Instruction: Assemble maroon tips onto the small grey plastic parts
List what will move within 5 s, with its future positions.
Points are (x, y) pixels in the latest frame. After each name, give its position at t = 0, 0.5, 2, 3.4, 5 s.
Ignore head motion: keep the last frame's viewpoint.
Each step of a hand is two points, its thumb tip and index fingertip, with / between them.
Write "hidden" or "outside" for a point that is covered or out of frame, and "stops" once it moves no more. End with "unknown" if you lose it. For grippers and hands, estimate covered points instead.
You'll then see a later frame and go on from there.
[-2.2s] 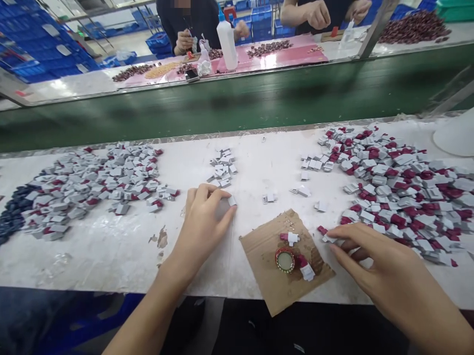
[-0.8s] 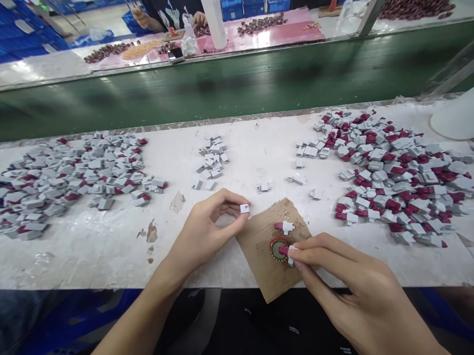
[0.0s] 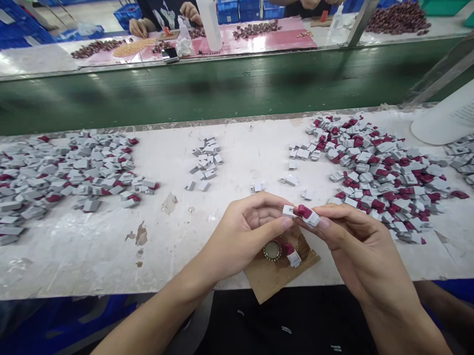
small grey plastic part: (289, 211) (281, 225) hidden hidden hidden
maroon-tipped grey piece: (308, 216) (293, 228) hidden hidden hidden
small grey plastic part: hidden hidden (213, 198) (288, 218) hidden
maroon-tipped grey piece: hidden hidden (317, 228) (308, 222) hidden
left hand: (298, 218)/(298, 209) (294, 234)/(297, 230) (217, 203)/(218, 194) (298, 225)/(297, 217) unknown
right hand: (317, 216)/(315, 211) (297, 231)/(287, 230) (327, 235)/(320, 235) (315, 225)/(326, 228) (319, 167)/(312, 165)

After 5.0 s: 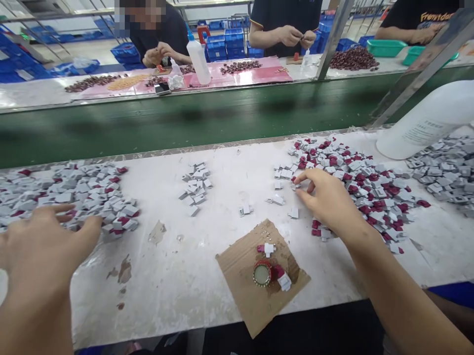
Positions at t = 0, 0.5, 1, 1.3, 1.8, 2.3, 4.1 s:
small grey plastic part: (194, 211) (191, 198) (207, 205) (225, 201) (248, 228) (256, 228) hidden
maroon-tipped grey piece: (295, 183) (290, 184) (295, 203) (294, 213) (270, 278) (275, 273) hidden
right hand: (302, 187)/(296, 185) (292, 185)/(289, 183) (300, 207)/(293, 210) (300, 217)/(297, 215) (285, 282)/(271, 288) (284, 275)/(276, 277) (313, 174)/(305, 176)

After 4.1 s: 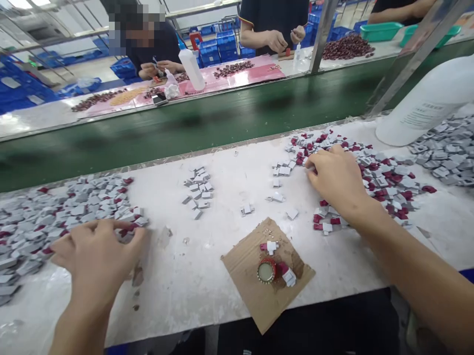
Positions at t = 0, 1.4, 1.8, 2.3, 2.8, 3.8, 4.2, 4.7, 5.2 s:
small grey plastic part: hidden (216, 221) (228, 221) (227, 218) (223, 221) (253, 222) (263, 223) (242, 216) (253, 221)
maroon-tipped grey piece: hidden (310, 207) (301, 195) (299, 205) (302, 210) (279, 219) (275, 226) (270, 275) (280, 244)
left hand: (144, 222)/(143, 235) (217, 225)/(221, 220) (226, 223)/(227, 218) (229, 219)/(227, 213) (225, 228)/(226, 221) (260, 227)/(260, 223) (271, 228)/(270, 222) (246, 220)/(245, 214) (259, 227)/(257, 220)
right hand: (311, 168)/(304, 171) (315, 206)/(308, 202) (307, 198)/(308, 204) (303, 197)/(299, 201) (302, 210)/(303, 211) (286, 225)/(283, 217) (282, 230)/(279, 222) (284, 278)/(271, 286) (288, 248)/(283, 242)

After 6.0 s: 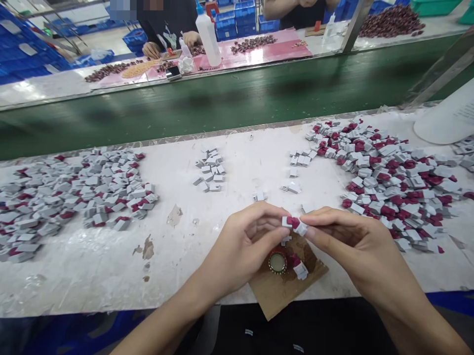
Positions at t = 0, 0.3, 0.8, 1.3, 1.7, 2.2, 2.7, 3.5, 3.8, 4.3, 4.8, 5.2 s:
small grey plastic part: (287, 222) (282, 235) (145, 199) hidden hidden hidden hidden hidden hidden hidden hidden hidden
maroon-tipped grey piece: (298, 226) (295, 237) (158, 199) (155, 201) (155, 201) (155, 201) (155, 201) (155, 201) (155, 201) (155, 201) hidden hidden
small grey plastic part: hidden hidden hidden (205, 188) (215, 209) (227, 216) (249, 218) (291, 216) (292, 219) (254, 216) hidden hidden
maroon-tipped grey piece: hidden hidden (348, 185) (324, 193) (315, 211) (290, 264) (284, 263) (310, 218) (304, 223) (263, 217) (165, 202) (166, 199)
maroon-tipped grey piece: hidden hidden hidden hidden hidden hidden hidden hidden hidden hidden (328, 175) (316, 191)
left hand: (294, 231)/(297, 225) (289, 240)/(297, 240) (149, 199)/(148, 203) (204, 192)/(211, 190) (220, 209)/(219, 208) (230, 217)/(230, 215) (252, 221)/(254, 220) (301, 222)/(296, 215) (303, 227)/(300, 220) (255, 219)/(258, 214) (167, 202)/(160, 201) (217, 191)/(215, 191)
right hand: (302, 228)/(298, 220) (295, 239)/(286, 236) (359, 184)/(341, 185) (324, 194)/(327, 194) (319, 217)/(318, 211) (301, 268)/(290, 271) (294, 266)/(282, 272) (319, 219)/(317, 218) (312, 226)/(309, 221) (306, 217)/(300, 216) (337, 174)/(323, 171) (323, 192)/(326, 197)

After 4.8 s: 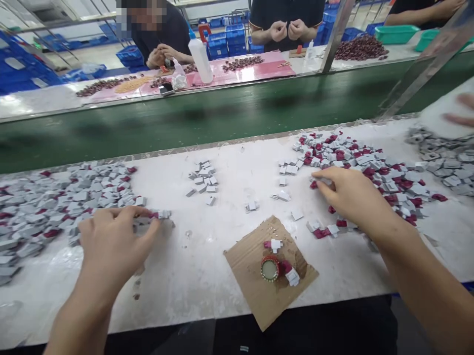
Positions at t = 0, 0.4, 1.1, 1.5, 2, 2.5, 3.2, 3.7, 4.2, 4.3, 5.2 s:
small grey plastic part: (210, 201) (210, 202) (218, 212) (215, 217) (240, 217) (260, 219) (281, 224) (276, 234) hidden hidden hidden
maroon-tipped grey piece: (316, 183) (304, 199) (301, 197) (303, 197) (278, 273) (275, 270) (298, 226) (286, 235) (175, 211) stops
left hand: (162, 216)/(155, 215) (211, 202)/(210, 202) (223, 214)/(221, 212) (222, 218)/(221, 215) (247, 223)/(245, 216) (264, 223)/(262, 218) (291, 228)/(290, 223) (286, 239)/(290, 237) (172, 208)/(172, 211) (176, 204)/(174, 201) (253, 207)/(257, 203)
right hand: (324, 182)/(312, 179) (312, 200)/(315, 204) (306, 200)/(302, 196) (310, 199)/(306, 203) (291, 275)/(283, 284) (285, 274)/(272, 281) (306, 227)/(303, 225) (290, 237)/(286, 238) (341, 167)/(329, 162) (332, 159)/(319, 153) (313, 192)/(310, 195)

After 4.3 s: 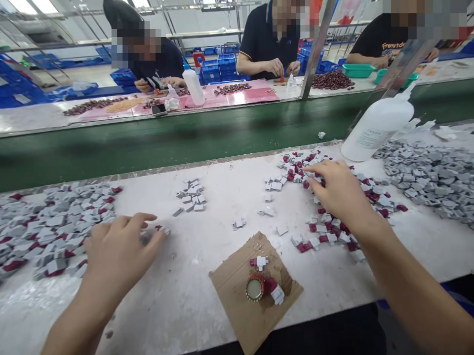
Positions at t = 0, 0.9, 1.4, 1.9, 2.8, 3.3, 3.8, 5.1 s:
small grey plastic part: hidden hidden hidden (265, 190) (245, 204) (242, 218) (268, 237) (141, 238)
maroon-tipped grey piece: hidden (293, 209) (291, 208) (288, 214) (257, 291) (256, 290) (273, 244) (150, 238)
left hand: (162, 226)/(160, 223) (240, 225)/(244, 222) (267, 194)/(267, 193) (264, 193)/(265, 192) (246, 210)/(246, 204) (250, 223)/(245, 215) (275, 245)/(274, 237) (148, 235)/(147, 233)
right hand: (310, 177)/(299, 171) (295, 208)/(294, 211) (295, 208)/(290, 206) (295, 214)/(291, 213) (276, 293)/(266, 302) (275, 290)/(270, 299) (292, 241)/(292, 239) (300, 192)/(291, 191)

